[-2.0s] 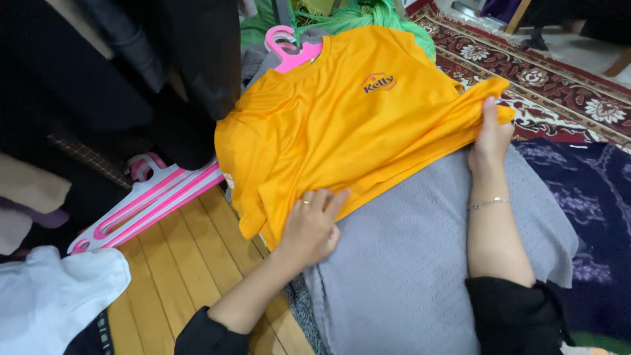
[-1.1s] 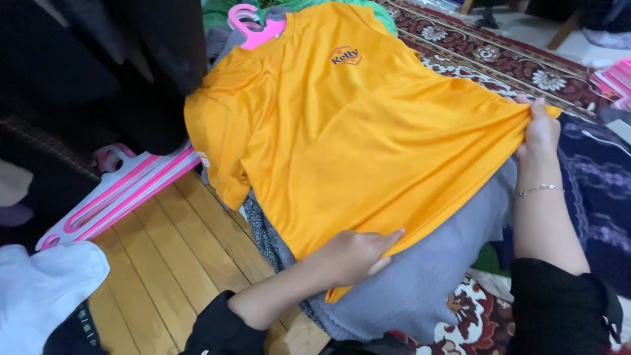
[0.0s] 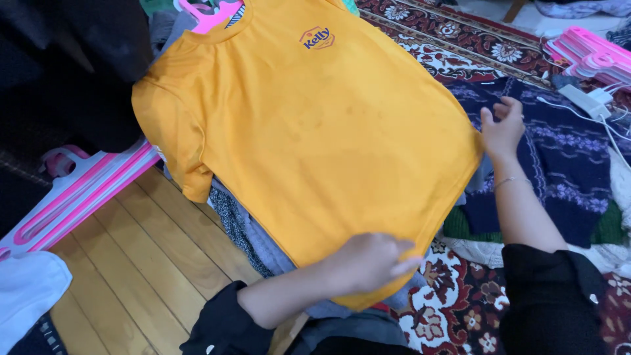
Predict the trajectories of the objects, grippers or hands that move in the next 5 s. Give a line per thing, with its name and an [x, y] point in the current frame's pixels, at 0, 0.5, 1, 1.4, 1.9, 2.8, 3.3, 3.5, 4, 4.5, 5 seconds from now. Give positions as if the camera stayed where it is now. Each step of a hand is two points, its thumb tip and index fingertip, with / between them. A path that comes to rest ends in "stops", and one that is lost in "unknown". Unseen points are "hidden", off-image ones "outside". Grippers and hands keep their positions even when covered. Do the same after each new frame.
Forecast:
yellow Kelly T-shirt: [330, 143] [337, 137] [323, 139] [317, 134] [311, 127] [309, 131] [197, 159] stops
left hand: [421, 260]/[401, 259] [326, 147]/[312, 118] [260, 111]/[244, 91] [251, 102]/[229, 84] [212, 82]/[208, 81] [213, 108]/[217, 94] [159, 205]/[158, 186] [82, 253]/[76, 236] outside outside outside
right hand: [485, 108]/[503, 99] [352, 103]/[351, 80] [297, 73]/[301, 54] [263, 51]/[275, 32] [238, 43]/[241, 20] [244, 45]/[254, 30] [138, 134]/[119, 115] [105, 191]/[73, 173] [2, 328]/outside outside outside

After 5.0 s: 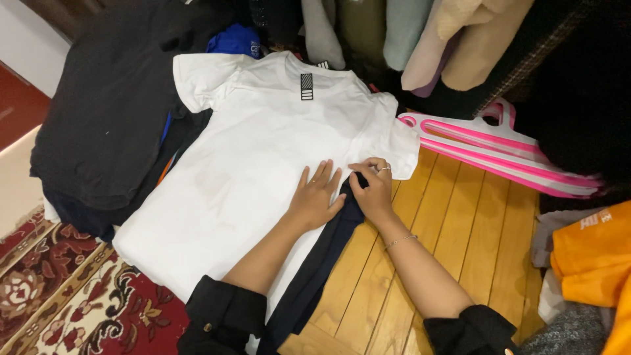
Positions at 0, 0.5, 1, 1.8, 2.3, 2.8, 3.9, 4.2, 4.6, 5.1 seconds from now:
white T-shirt: [254, 177] [254, 177] [254, 176] [253, 184] [252, 186] [254, 186] [278, 206] [332, 227] [391, 233] [386, 235]
left hand: [345, 197]/[341, 171] [333, 178]/[337, 166] [331, 179]/[336, 179] [355, 218]/[343, 221] [337, 198]/[340, 185] [316, 177]/[318, 172] [349, 204]/[345, 204] [354, 190]/[349, 198] [362, 186]/[358, 190] [349, 191]/[340, 156]
right hand: [353, 174]/[350, 166] [354, 172]/[348, 163] [345, 178]/[345, 159] [341, 199]/[343, 198] [337, 191]/[348, 194] [356, 205]/[350, 199] [439, 238]/[426, 226] [526, 240]/[517, 219] [604, 219]/[607, 204] [555, 235]/[545, 211]

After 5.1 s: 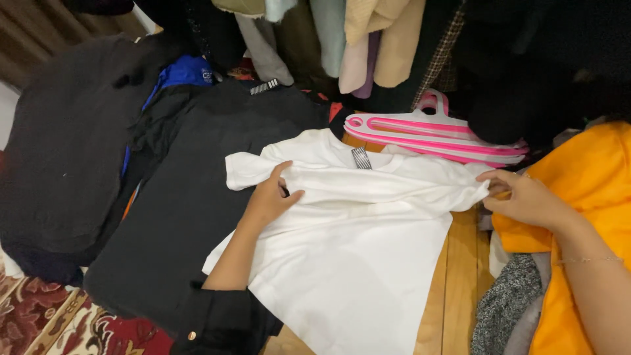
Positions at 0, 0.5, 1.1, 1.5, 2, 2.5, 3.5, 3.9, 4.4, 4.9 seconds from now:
white T-shirt: [350, 232] [350, 226] [345, 238] [344, 238] [349, 230] [355, 226] [378, 198] [368, 251] stops
left hand: [302, 194]/[290, 164] [233, 159]/[223, 150] [265, 179]/[260, 163] [267, 176]/[265, 169] [254, 164]/[257, 162] [282, 155]/[281, 160] [250, 154]/[257, 160] [275, 168]/[291, 187] [345, 165]/[346, 166] [349, 179]/[344, 176]
right hand: [486, 203]/[476, 184] [523, 168]/[538, 156] [463, 211]/[460, 209] [451, 230]/[442, 202] [532, 152]/[531, 153] [500, 163]/[505, 150] [525, 175]/[528, 175] [454, 238]/[477, 245] [473, 164]/[486, 165] [453, 152]/[463, 128]

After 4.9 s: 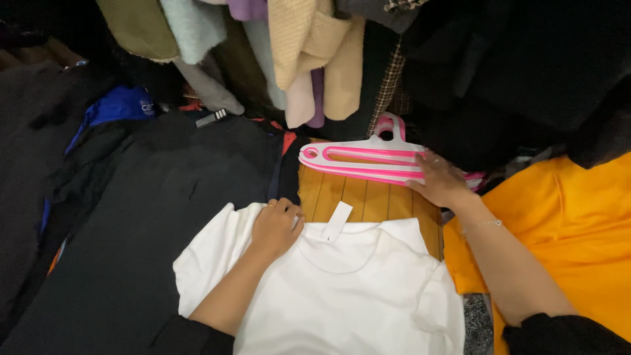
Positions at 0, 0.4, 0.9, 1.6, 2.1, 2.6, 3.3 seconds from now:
white plastic hanger: [386, 145] [388, 148] [387, 151] [387, 155] [388, 157] [384, 152] [362, 172]
left hand: [302, 219]/[298, 216] [302, 220]/[298, 216] [300, 221]/[297, 217] [291, 221]/[298, 218] [288, 216]/[288, 221] [291, 223]/[291, 217] [287, 219]/[290, 213]
right hand: [408, 183]/[417, 156] [405, 179]/[412, 168] [400, 188]/[416, 152] [395, 192]/[414, 156] [400, 188]/[413, 158] [399, 182]/[412, 157] [373, 204]/[381, 164]

